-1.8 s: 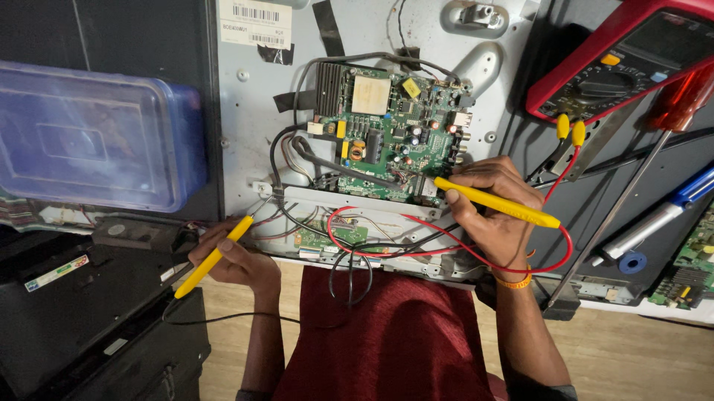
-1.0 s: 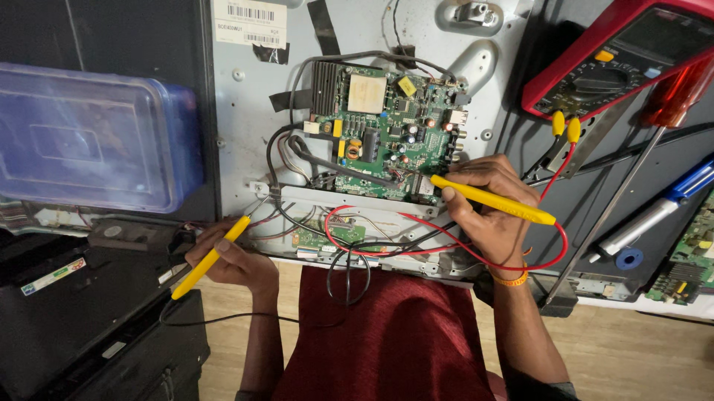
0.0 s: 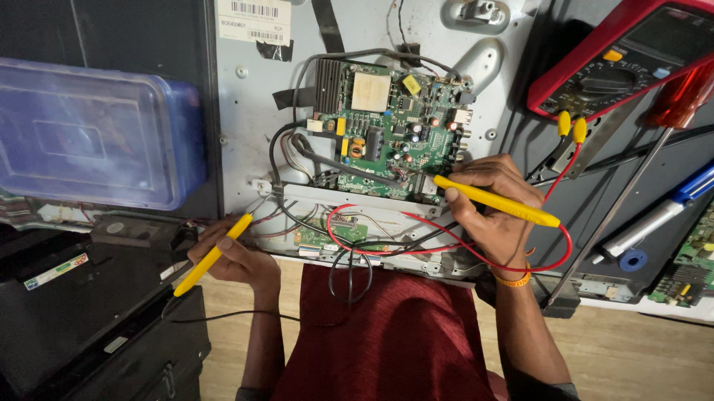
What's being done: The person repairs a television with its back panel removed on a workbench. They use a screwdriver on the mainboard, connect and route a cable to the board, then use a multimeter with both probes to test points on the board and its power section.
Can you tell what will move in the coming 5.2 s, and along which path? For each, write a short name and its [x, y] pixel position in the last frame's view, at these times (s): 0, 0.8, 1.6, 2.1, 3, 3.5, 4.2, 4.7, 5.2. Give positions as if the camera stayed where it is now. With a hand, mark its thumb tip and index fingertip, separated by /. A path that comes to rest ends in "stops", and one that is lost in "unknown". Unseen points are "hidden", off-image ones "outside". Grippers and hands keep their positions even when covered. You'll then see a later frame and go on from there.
yellow multimeter probe with red lead: [496, 202] [495, 202] [495, 202] [498, 202] [511, 204] [505, 203] [500, 200] [490, 190] [490, 171]
yellow multimeter probe with black lead: [214, 254] [213, 254] [214, 254] [214, 254] [214, 254] [212, 254] [212, 254] [216, 240] [221, 231]
left hand: [221, 236]/[220, 235] [220, 236]/[221, 235] [220, 236]/[219, 235] [219, 237]/[219, 235] [220, 235]/[219, 236] [220, 236]/[219, 234] [221, 236]/[219, 235] [224, 227]/[224, 220] [231, 218]/[227, 213]
right hand: [450, 188]/[455, 177] [449, 188]/[456, 177] [449, 188]/[455, 177] [453, 189]/[459, 177] [463, 184]/[468, 177] [457, 187]/[463, 178] [454, 187]/[459, 178] [453, 184]/[457, 174] [453, 171]/[457, 161]

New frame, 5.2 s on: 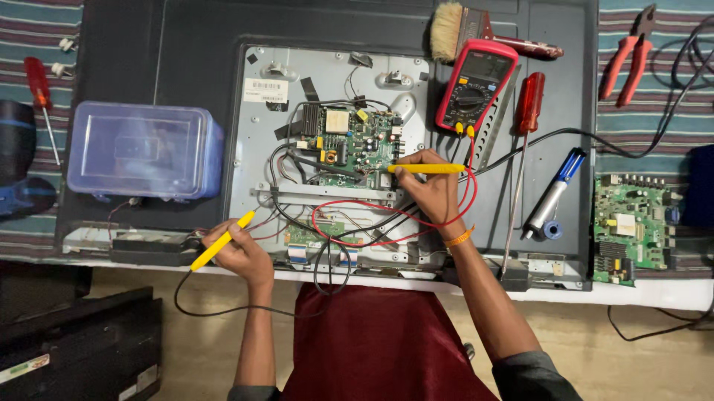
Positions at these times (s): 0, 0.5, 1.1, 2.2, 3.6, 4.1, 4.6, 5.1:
yellow multimeter probe with black lead: [223, 239] [226, 238] [228, 240] [220, 254] stops
left hand: [234, 226]/[230, 226] [237, 224]/[233, 225] [238, 225]/[234, 227] [228, 237]/[225, 242] stops

